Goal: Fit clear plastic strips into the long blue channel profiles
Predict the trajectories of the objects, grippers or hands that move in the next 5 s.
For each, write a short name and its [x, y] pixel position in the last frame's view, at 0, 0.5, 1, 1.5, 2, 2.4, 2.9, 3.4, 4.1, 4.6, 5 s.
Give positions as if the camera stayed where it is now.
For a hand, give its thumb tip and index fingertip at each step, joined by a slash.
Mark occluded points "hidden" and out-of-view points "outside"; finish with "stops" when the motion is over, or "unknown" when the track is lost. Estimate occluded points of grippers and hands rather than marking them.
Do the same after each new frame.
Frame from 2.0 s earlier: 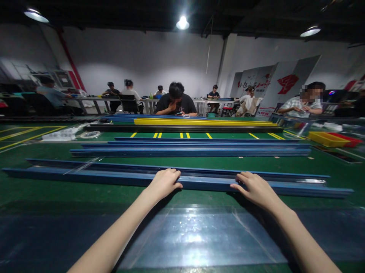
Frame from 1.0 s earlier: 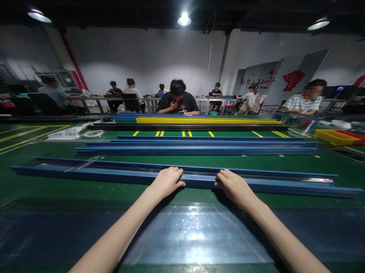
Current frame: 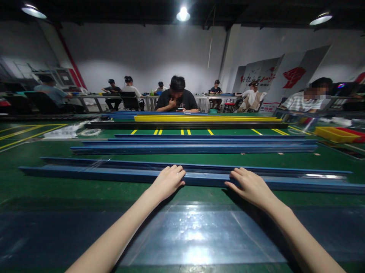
long blue channel profile: [195, 177] [195, 177] [195, 177] [195, 177] [195, 176] [196, 176] [195, 176] [196, 176] [196, 177] [197, 178] [203, 180]
right hand: [227, 181]/[232, 181] [224, 182]/[228, 183] [224, 180]/[228, 184] [225, 180]/[228, 184] [225, 179]/[228, 183] [225, 180]/[228, 183] [225, 180]/[228, 184] [225, 179]/[228, 183] [225, 179]/[228, 183] [232, 181]/[232, 184] [243, 182]/[244, 186]

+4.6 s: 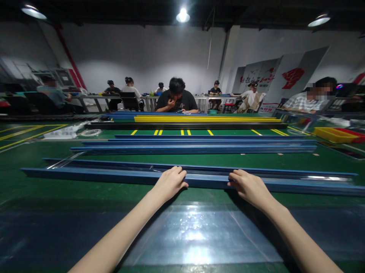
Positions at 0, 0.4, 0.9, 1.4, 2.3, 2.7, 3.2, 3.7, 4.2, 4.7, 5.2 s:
long blue channel profile: [197, 178] [203, 180] [204, 180] [203, 180] [210, 179] [214, 179] stops
right hand: [232, 181]/[232, 184] [243, 182]/[244, 186] [240, 186]/[243, 183] [215, 184]/[215, 180] [229, 181]/[229, 183] [233, 181]/[233, 184] stops

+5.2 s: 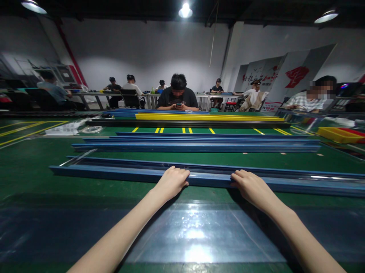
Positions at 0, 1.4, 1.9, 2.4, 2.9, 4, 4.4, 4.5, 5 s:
right hand: [235, 181]/[234, 185] [235, 181]/[235, 185] [235, 181]/[235, 185] [235, 181]/[234, 184] [236, 181]/[234, 184] [235, 180]/[235, 184] [235, 181]/[235, 184] [235, 181]/[235, 184] [225, 183]/[231, 183]

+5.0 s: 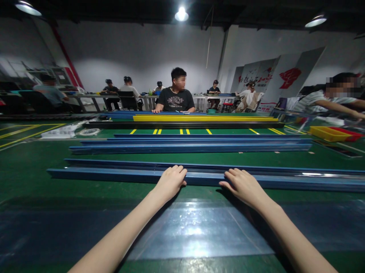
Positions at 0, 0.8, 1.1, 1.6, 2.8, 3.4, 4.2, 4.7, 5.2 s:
left hand: [183, 181]/[183, 178] [177, 181]/[181, 174] [167, 181]/[169, 175] [162, 182]/[165, 175] [164, 185]/[171, 177] [169, 185]/[170, 179] [174, 185]/[170, 180] stops
right hand: [222, 182]/[227, 182] [203, 180]/[196, 177] [196, 176]/[195, 178] [196, 178]/[196, 178] [204, 179]/[203, 180] [204, 180]/[203, 182] [206, 181]/[202, 178] [206, 182]/[205, 183] [206, 182]/[205, 184]

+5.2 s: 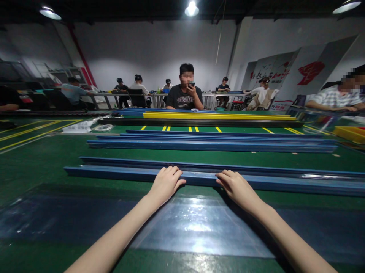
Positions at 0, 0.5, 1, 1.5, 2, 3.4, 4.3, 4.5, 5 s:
long blue channel profile: [221, 178] [222, 178] [223, 178] [222, 178] [223, 178] [223, 178] [237, 178] stops
right hand: [217, 180]/[216, 182] [219, 180]/[217, 182] [220, 179]/[219, 182] [221, 179]/[220, 183] [221, 179]/[220, 183] [221, 179]/[221, 183] [243, 179]/[240, 183] [243, 180]/[240, 183] [222, 181]/[231, 179]

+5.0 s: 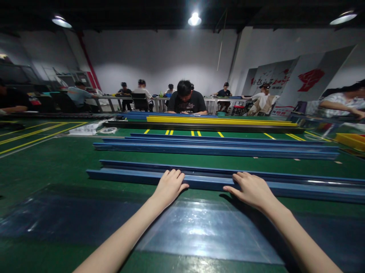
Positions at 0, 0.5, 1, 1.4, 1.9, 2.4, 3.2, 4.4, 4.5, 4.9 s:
long blue channel profile: [240, 183] [239, 183] [243, 185] [250, 186] stops
right hand: [224, 185]/[234, 184] [208, 183]/[213, 183] [217, 181]/[222, 184] [224, 182]/[230, 185] [222, 184]/[228, 186] stops

